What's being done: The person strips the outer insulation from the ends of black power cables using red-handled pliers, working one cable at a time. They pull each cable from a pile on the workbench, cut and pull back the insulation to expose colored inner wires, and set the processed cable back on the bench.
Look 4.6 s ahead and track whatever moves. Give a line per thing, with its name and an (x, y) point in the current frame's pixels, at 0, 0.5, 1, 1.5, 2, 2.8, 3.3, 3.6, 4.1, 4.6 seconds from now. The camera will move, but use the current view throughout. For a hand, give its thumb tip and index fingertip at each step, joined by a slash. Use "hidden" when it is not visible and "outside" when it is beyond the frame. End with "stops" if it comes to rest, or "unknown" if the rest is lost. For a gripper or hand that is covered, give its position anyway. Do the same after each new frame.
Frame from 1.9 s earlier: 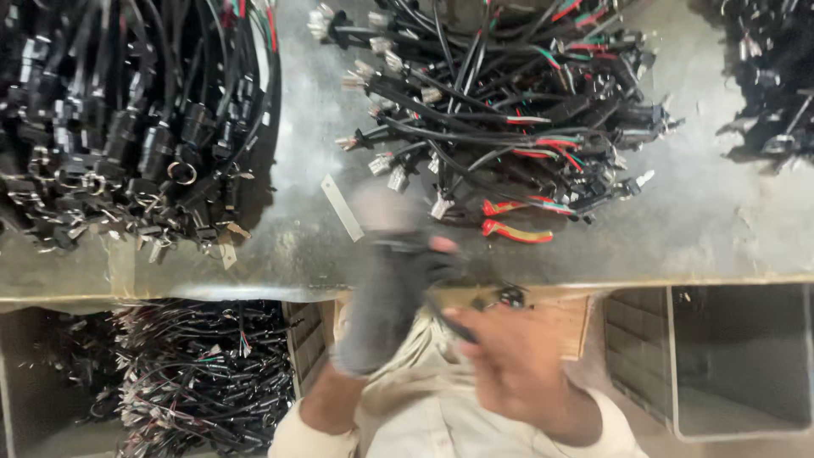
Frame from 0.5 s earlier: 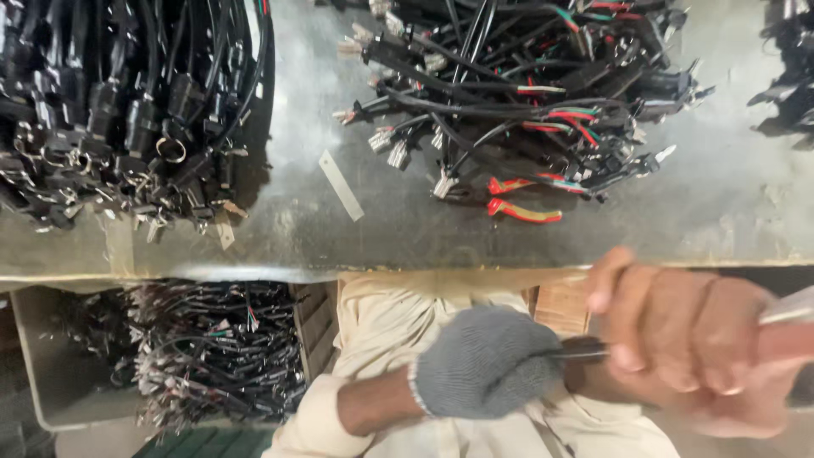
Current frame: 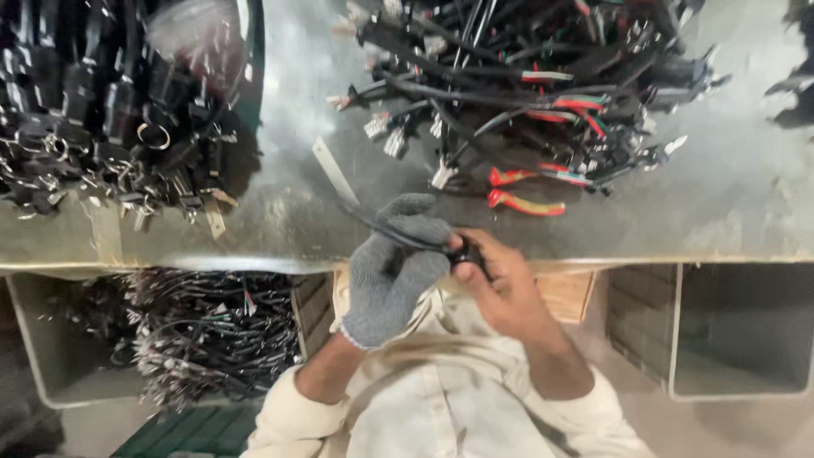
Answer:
red and yellow pliers: (502, 191) (502, 191) (502, 191) (502, 191) (502, 191) (502, 191) (571, 260) (478, 255) (473, 265) (487, 271)
black cable with key switch: (362, 216) (327, 219) (354, 182) (400, 173) (340, 303) (435, 162) (498, 188) (527, 212) (501, 186) (504, 189)
left hand: (441, 256)/(440, 229) (455, 282)/(425, 225) (456, 280)/(444, 257) (460, 278)/(437, 220) (444, 365)/(459, 329) (419, 265)/(427, 240) (428, 276)/(451, 250) (422, 280)/(433, 235) (453, 301)/(425, 231) (446, 296)/(421, 233)
right hand: (456, 268)/(446, 237) (485, 273)/(471, 244) (464, 272)/(458, 243) (473, 279)/(456, 268) (461, 339)/(442, 309) (480, 213)/(518, 165) (494, 269)/(494, 246) (468, 256)/(470, 234) (459, 269)/(460, 242) (466, 269)/(480, 247)

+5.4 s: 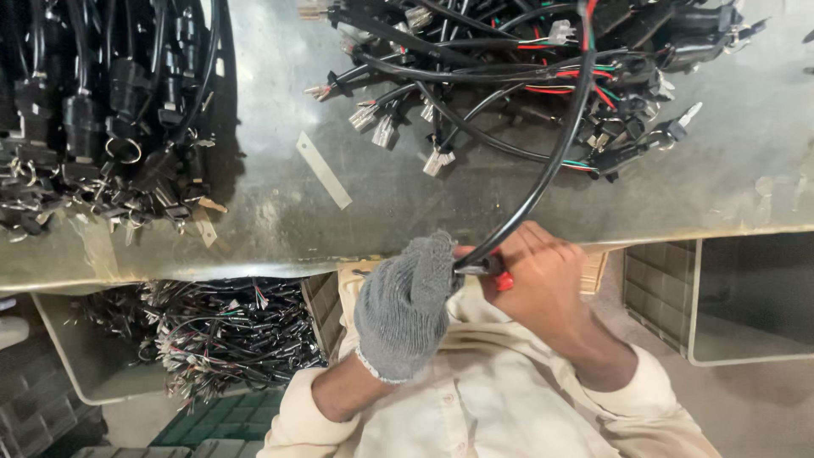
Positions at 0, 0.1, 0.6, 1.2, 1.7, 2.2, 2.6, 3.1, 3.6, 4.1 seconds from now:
red and yellow pliers: (496, 270) (493, 272) (496, 270) (483, 216) (489, 214) stops
black cable with key switch: (544, 182) (552, 180) (568, 229) (197, 123) (235, 35) stops
black cable with key switch: hidden hidden hidden hidden outside (598, 193) (400, 301) (517, 329) (498, 181) (357, 281)
left hand: (447, 279)/(446, 235) (441, 277)/(444, 235) (465, 334)/(471, 252) (210, 215)/(154, 153) (469, 246)/(463, 188) (441, 252)/(462, 234) (347, 266)/(404, 238) (551, 381)/(549, 342) (405, 257)/(427, 242) (427, 279)/(393, 237)
right hand: (477, 255)/(493, 249) (469, 261)/(483, 248) (462, 269)/(478, 246) (467, 211)/(506, 154) (764, 34)/(746, 60) (580, 267)/(525, 288) (433, 321)/(431, 293) (552, 362)/(510, 333) (575, 229)/(569, 179) (453, 261)/(447, 227)

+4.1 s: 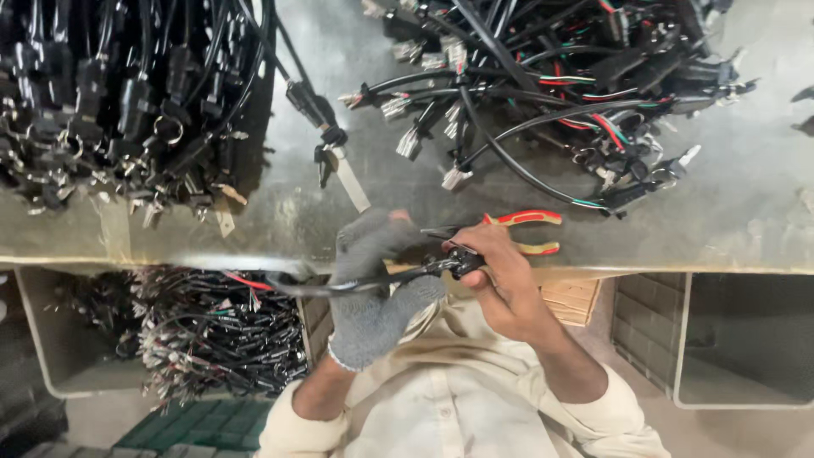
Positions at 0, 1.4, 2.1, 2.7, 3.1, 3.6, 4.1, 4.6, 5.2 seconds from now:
red and yellow pliers: (502, 229) (502, 229) (502, 229) (491, 237) (486, 263) (478, 268) (479, 277) (468, 284) (480, 284)
black cable with key switch: (369, 284) (360, 233) (346, 287) (369, 168) (477, 203) (464, 190) (443, 187) (483, 185) (513, 212)
left hand: (438, 288)/(410, 244) (460, 274)/(444, 238) (460, 313)/(463, 291) (428, 276)/(436, 244) (432, 303)/(449, 255) (450, 320)/(428, 238) (441, 300)/(418, 244) (423, 287)/(416, 235) (452, 343)/(449, 265)
right hand: (461, 275)/(459, 241) (468, 274)/(457, 266) (456, 312)/(442, 284) (477, 255)/(502, 216) (474, 271)/(475, 252) (466, 271)/(472, 250) (470, 270)/(486, 265) (444, 293)/(462, 268) (452, 284)/(465, 266)

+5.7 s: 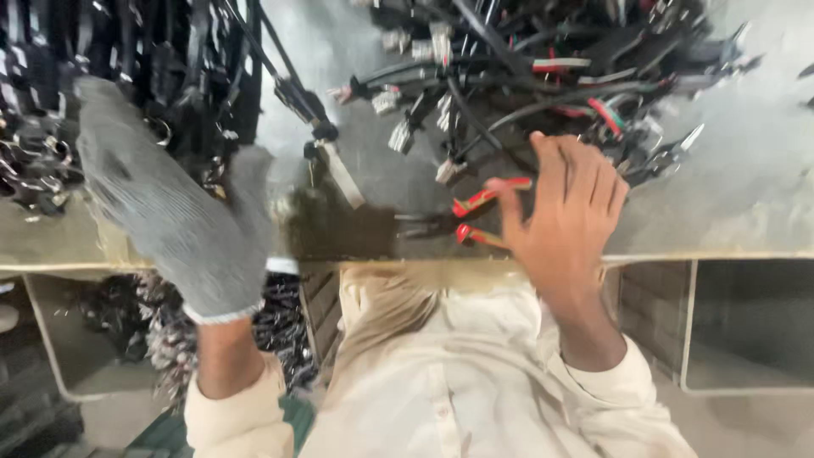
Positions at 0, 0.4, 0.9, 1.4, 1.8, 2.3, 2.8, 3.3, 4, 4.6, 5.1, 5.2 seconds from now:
red and yellow pliers: (471, 219) (476, 211) (476, 211) (476, 211) (476, 211) (476, 211) (476, 211) (476, 211) (476, 211) (476, 211) (509, 211) (552, 225)
black cable with key switch: (386, 136) (254, 66) stops
black cable with key switch: (509, 155) (735, 286) (492, 339) (549, 314) (564, 347) (363, 203) (340, 226) (334, 242) (388, 219) (436, 190) (444, 171) (484, 170)
left hand: (251, 199)/(183, 144) (568, 322)/(577, 260) (442, 237)/(479, 219) (524, 364)/(534, 317) (541, 365)/(542, 314) (455, 279)/(453, 252) (464, 276)/(444, 242) (459, 262)/(426, 240) (465, 293)/(477, 249) (464, 275)/(472, 227) (423, 270)/(434, 244) (437, 274)/(457, 249)
right hand: (496, 185)/(533, 154) (727, 324)/(684, 295) (513, 360)/(504, 333) (624, 325)/(545, 291) outside/(730, 398) (474, 256)/(453, 234) (482, 266)/(467, 228) (481, 266)/(472, 233) (475, 284)/(465, 248) (485, 261)/(483, 228) (492, 232)/(502, 193) (500, 238)/(504, 202)

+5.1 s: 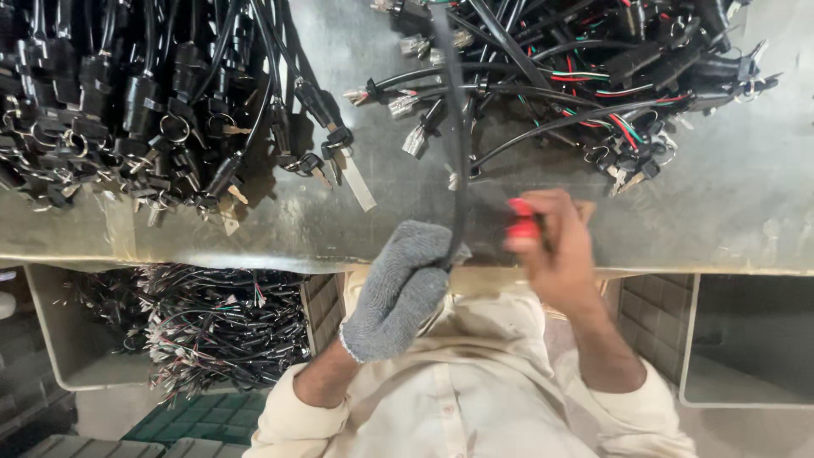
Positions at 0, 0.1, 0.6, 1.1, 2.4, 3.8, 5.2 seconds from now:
red and yellow pliers: (523, 220) (567, 237) (500, 263) (492, 271) (480, 262) (502, 220) (502, 220)
black cable with key switch: (460, 178) (499, 178) (534, 202) (497, 185) (527, 195) (325, 37) (325, 37)
black cable with key switch: (553, 125) (553, 125) (553, 125) (553, 125) (553, 125) (745, 345) (494, 122)
left hand: (434, 277)/(446, 251) (449, 281)/(468, 257) (447, 282)/(453, 233) (460, 300)/(435, 244) (450, 280)/(436, 215) (522, 331)/(550, 287) (443, 245)/(466, 222)
right hand: (502, 240)/(513, 201) (510, 246)/(514, 211) (458, 255)/(495, 245) (463, 265)/(492, 256) (464, 269)/(483, 246) (668, 361)/(652, 343) (544, 245)/(531, 248)

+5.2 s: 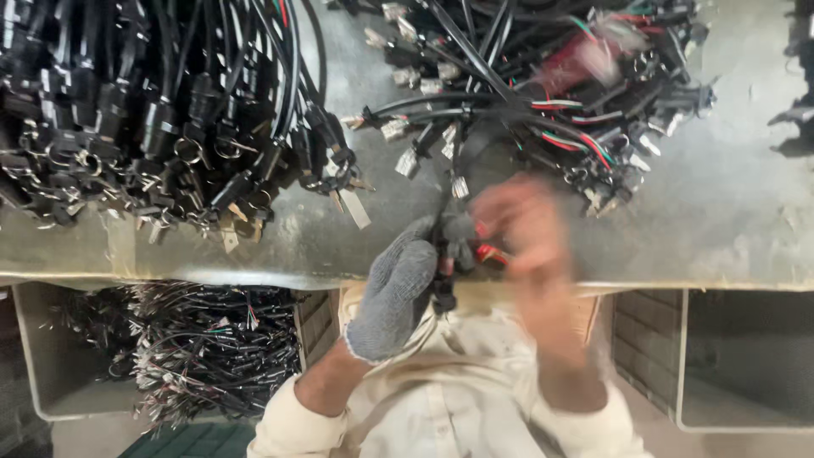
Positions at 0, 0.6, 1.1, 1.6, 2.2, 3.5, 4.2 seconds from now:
red and yellow pliers: (486, 242) (486, 242) (486, 242) (486, 242) (486, 242) (516, 239) (483, 272)
black cable with key switch: (477, 146) (361, 295) (361, 292) (370, 286) (358, 244) (438, 174) (520, 212)
left hand: (435, 262)/(457, 240) (448, 299)/(436, 270) (467, 294)/(459, 264) (462, 290)/(443, 238) (461, 299)/(469, 253) (435, 288)/(441, 263) (442, 316)/(441, 254)
right hand: (527, 259)/(516, 263) (474, 283)/(466, 250) (486, 288)/(478, 253) (483, 294)/(475, 256) (467, 303)/(453, 284) (495, 269)/(513, 236) (464, 265)/(482, 255)

